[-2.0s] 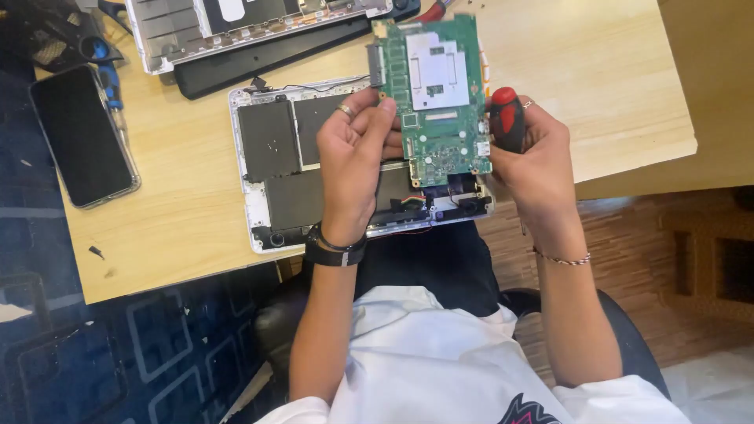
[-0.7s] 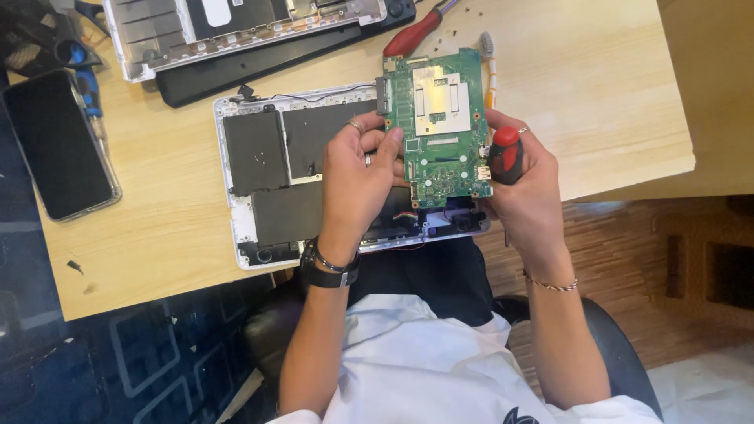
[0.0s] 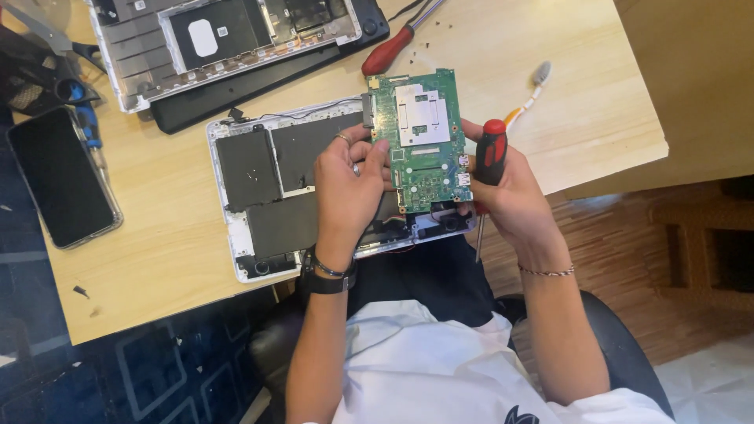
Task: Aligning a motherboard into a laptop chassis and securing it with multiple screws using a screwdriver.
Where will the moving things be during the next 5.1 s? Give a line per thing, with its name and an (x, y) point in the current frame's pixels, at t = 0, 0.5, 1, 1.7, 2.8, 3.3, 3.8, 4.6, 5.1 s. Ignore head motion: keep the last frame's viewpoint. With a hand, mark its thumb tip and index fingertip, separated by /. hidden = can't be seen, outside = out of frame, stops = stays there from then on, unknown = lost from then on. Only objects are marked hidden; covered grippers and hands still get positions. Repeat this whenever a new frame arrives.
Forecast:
green laptop motherboard: (421, 140) (415, 137) (416, 134) (418, 141) (412, 149) (414, 149) (414, 144) (415, 154) (422, 160)
black and red screwdriver: (488, 174) (480, 177) (496, 181) (484, 180) (529, 153) (562, 6) (564, 33) (566, 91) (566, 91)
left hand: (381, 143)/(371, 132) (376, 143)/(366, 130) (377, 142)/(364, 131) (371, 148)/(324, 108) (409, 167)/(410, 172) (405, 171)/(411, 171) (410, 167)/(413, 168) (395, 201)/(378, 166) (386, 188)/(376, 163)
right hand: (447, 183)/(450, 126) (449, 174)/(464, 129) (464, 176)/(463, 126) (448, 164)/(452, 144) (487, 157)/(502, 115) (556, 18)/(564, 16) unknown

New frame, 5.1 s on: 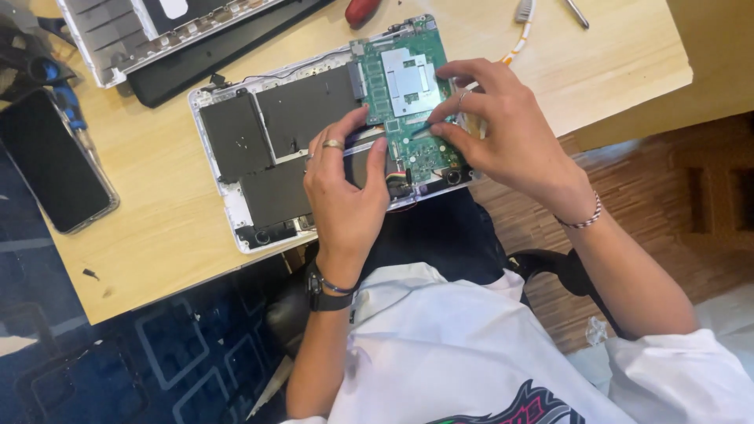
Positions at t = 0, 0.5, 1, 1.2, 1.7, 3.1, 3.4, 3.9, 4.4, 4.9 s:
thin black wire: (289, 75) (289, 75) (289, 75) (289, 75) (289, 75) (289, 75) (289, 75) (289, 75) (289, 75) (351, 45)
left hand: (377, 140)/(364, 113) (366, 129)/(339, 76) (375, 119)/(327, 74) (374, 122)/(329, 76) (374, 120)/(332, 79) (393, 170)/(393, 169) (391, 168)/(393, 166) (389, 165)/(388, 166) (340, 90)/(338, 54) (346, 45)/(342, 50)
right hand: (433, 129)/(434, 125) (454, 182)/(458, 177) (436, 180)/(441, 175) (434, 180)/(439, 177) (440, 182)/(438, 180) (422, 146)/(412, 104) (425, 155)/(414, 111) (385, 152)/(376, 86) (372, 118)/(363, 71) (379, 105)/(372, 72)

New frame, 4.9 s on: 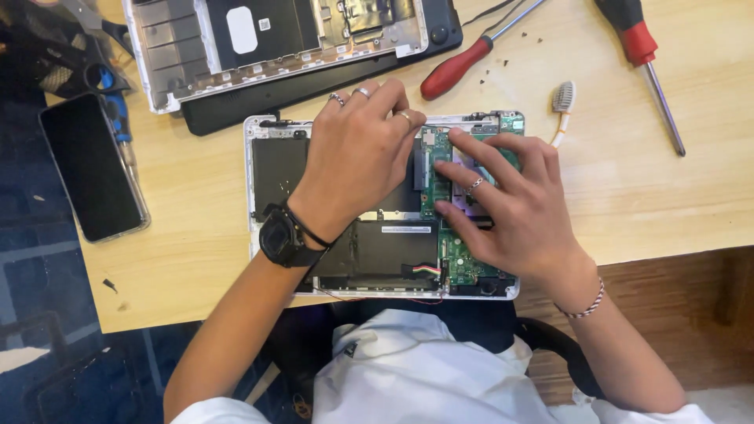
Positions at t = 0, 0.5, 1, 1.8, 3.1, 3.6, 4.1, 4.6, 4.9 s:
thin black wire: (422, 124) (428, 128) (433, 134) (441, 125) (420, 129) (413, 137) stops
left hand: (416, 126)/(410, 127) (419, 131)/(413, 131) (410, 148)/(409, 144) (423, 131)/(422, 121) (412, 127)/(402, 134) (402, 126)/(392, 130) stops
right hand: (437, 200)/(439, 169) (435, 202)/(438, 176) (470, 182)/(468, 151) (465, 108)/(469, 113) unknown

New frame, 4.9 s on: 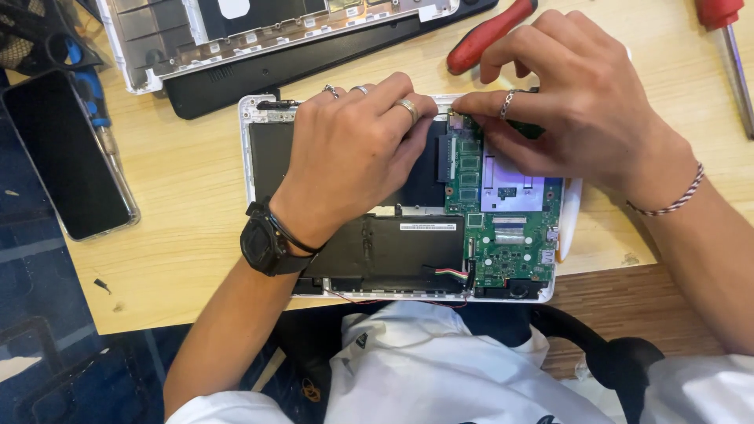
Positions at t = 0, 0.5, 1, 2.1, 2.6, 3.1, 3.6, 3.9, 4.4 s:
thin black wire: (444, 113) (444, 110) (443, 111) (440, 112) (435, 110) (394, 175) stops
left hand: (429, 111)/(416, 112) (429, 108)/(416, 111) (431, 108)/(416, 112) (430, 111)/(417, 112) (423, 112)/(421, 102) (357, 159)/(342, 166) (448, 277)/(460, 285) (459, 282)/(462, 290) (474, 284)/(467, 291)
right hand: (477, 110)/(465, 106) (478, 111)/(465, 103) (476, 115)/(459, 108) (466, 126)/(455, 108) (612, 12)/(584, 2) (734, 41)/(751, 24) (496, 288)/(488, 287) (524, 285)/(508, 285) (515, 275)/(505, 277)

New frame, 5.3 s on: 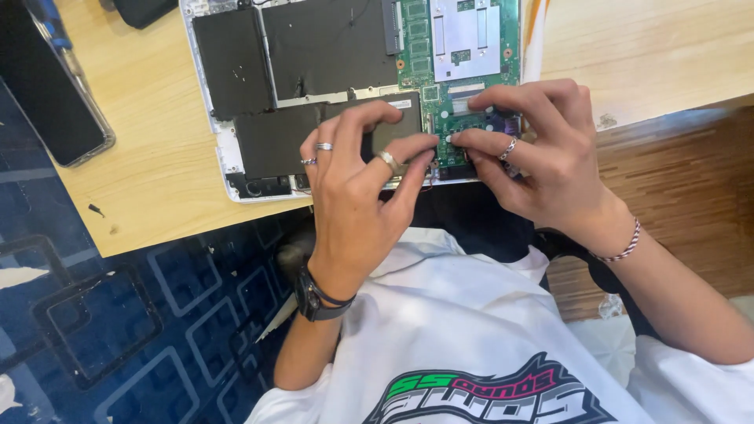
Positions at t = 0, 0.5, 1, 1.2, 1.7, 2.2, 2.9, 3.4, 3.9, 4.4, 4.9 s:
left hand: (426, 146)/(434, 144) (440, 165)/(432, 151) (441, 174)/(432, 149) (436, 179)/(433, 149) (434, 198)/(433, 158) (418, 190)/(425, 161) (444, 142)/(444, 108) (434, 107)/(451, 95) (454, 94)/(450, 89) (449, 86)/(440, 96) (421, 100)/(439, 96)
right hand: (474, 137)/(458, 142) (476, 137)/(458, 142) (476, 136)/(456, 142) (476, 137)/(459, 142) (449, 184)/(456, 133) (549, 65)/(564, 35) (457, 141)/(454, 117) (481, 103)/(471, 92) (485, 96)/(485, 87) (483, 91)/(486, 79) (486, 96)/(500, 100)

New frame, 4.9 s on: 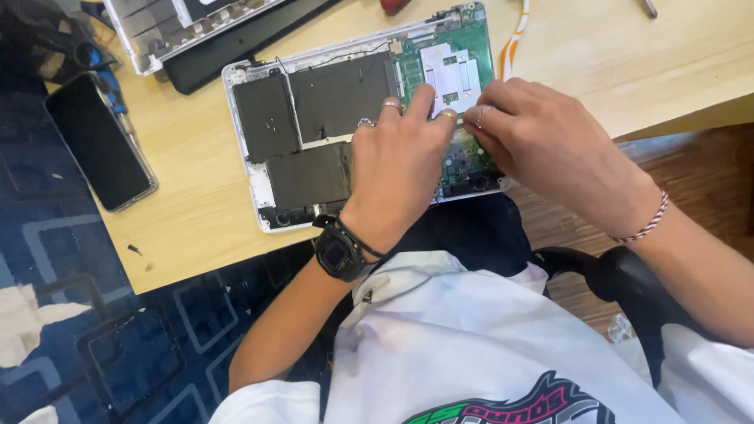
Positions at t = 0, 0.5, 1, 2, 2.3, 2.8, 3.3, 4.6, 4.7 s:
left hand: (419, 132)/(434, 127) (442, 115)/(428, 128) (445, 124)/(430, 128) (434, 147)/(445, 123) (443, 150)/(454, 130) (436, 144)/(451, 129) (439, 152)/(449, 126) (437, 147)/(452, 121) (439, 148)/(453, 118)
right hand: (473, 123)/(484, 126) (468, 120)/(481, 118) (471, 122)/(472, 115) (481, 134)/(467, 123) (483, 142)/(462, 127) (476, 142)/(463, 124) (475, 139)/(461, 121) stops

